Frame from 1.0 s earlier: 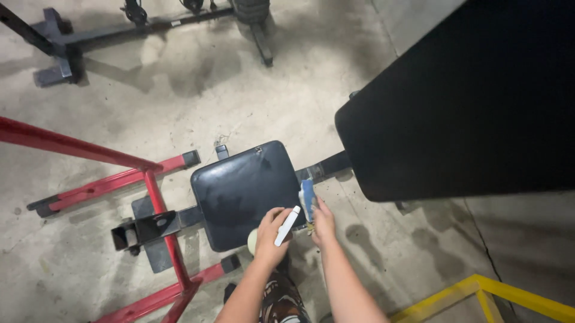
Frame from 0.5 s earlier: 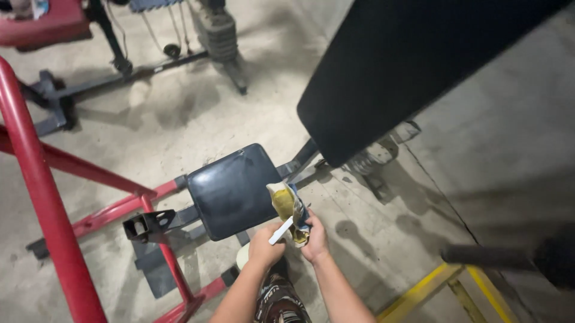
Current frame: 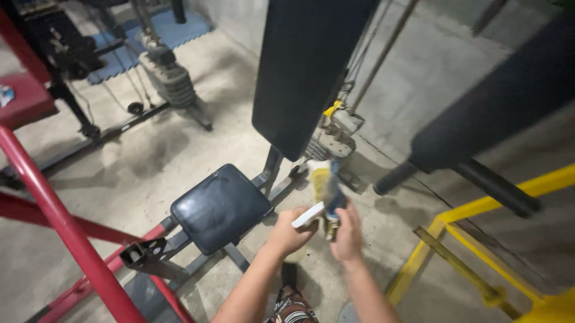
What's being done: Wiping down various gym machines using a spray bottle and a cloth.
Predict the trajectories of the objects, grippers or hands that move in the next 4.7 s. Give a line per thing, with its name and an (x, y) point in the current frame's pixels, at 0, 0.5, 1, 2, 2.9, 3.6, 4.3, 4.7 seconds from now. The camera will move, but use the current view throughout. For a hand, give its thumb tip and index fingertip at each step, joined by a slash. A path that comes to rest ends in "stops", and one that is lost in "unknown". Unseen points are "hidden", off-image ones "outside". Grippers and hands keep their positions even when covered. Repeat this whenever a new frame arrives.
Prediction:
spray bottle with white trigger: (296, 231) (374, 215) (381, 193) (373, 204) (369, 211) (375, 212) (370, 216) (367, 210)
blue and yellow cloth: (327, 193) (569, 176) (448, 169) (447, 176) (441, 182) (441, 177) (444, 200) (466, 198)
black padded machine arm with handle: (499, 103) (488, 86) (458, 85) (458, 91) (453, 104) (463, 88) (446, 94) (462, 91)
left hand: (315, 225)/(316, 214) (393, 215)/(386, 153) (398, 194)/(393, 170) (397, 195)/(393, 172) (389, 204)/(388, 181) (395, 204)/(388, 178) (386, 212)/(380, 184) (389, 206)/(381, 176)
right hand: (340, 210)/(335, 194) (519, 209)/(554, 183) (438, 181)/(446, 162) (428, 187)/(444, 186) (430, 198)/(465, 164) (425, 194)/(444, 178) (432, 199)/(442, 188) (444, 211)/(441, 195)

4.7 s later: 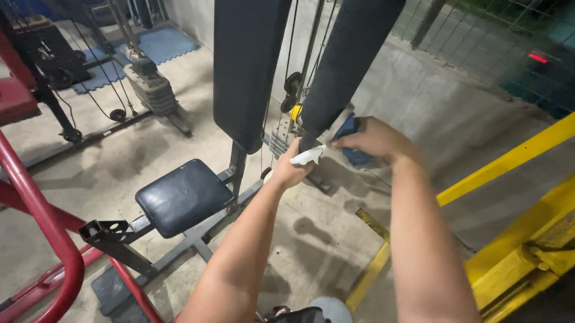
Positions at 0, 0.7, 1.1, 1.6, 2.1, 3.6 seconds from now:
spray bottle with white trigger: (295, 167) (285, 180) (261, 183) (255, 177) (263, 184) (317, 145)
blue and yellow cloth: (351, 140) (345, 192) (306, 148) (312, 147) (305, 146) (420, 85)
black padded machine arm with handle: (350, 61) (344, 56) (361, 61) (371, 69) (374, 66) (364, 67)
left hand: (312, 163)/(306, 139) (299, 173)/(295, 142) (275, 175)/(276, 148) (268, 170)/(274, 151) (276, 178)/(285, 160) (330, 138)/(338, 110)
right hand: (331, 147)/(338, 142) (339, 190)/(349, 184) (295, 139)/(316, 128) (302, 144)/(307, 133) (305, 136)/(315, 135) (422, 83)/(434, 73)

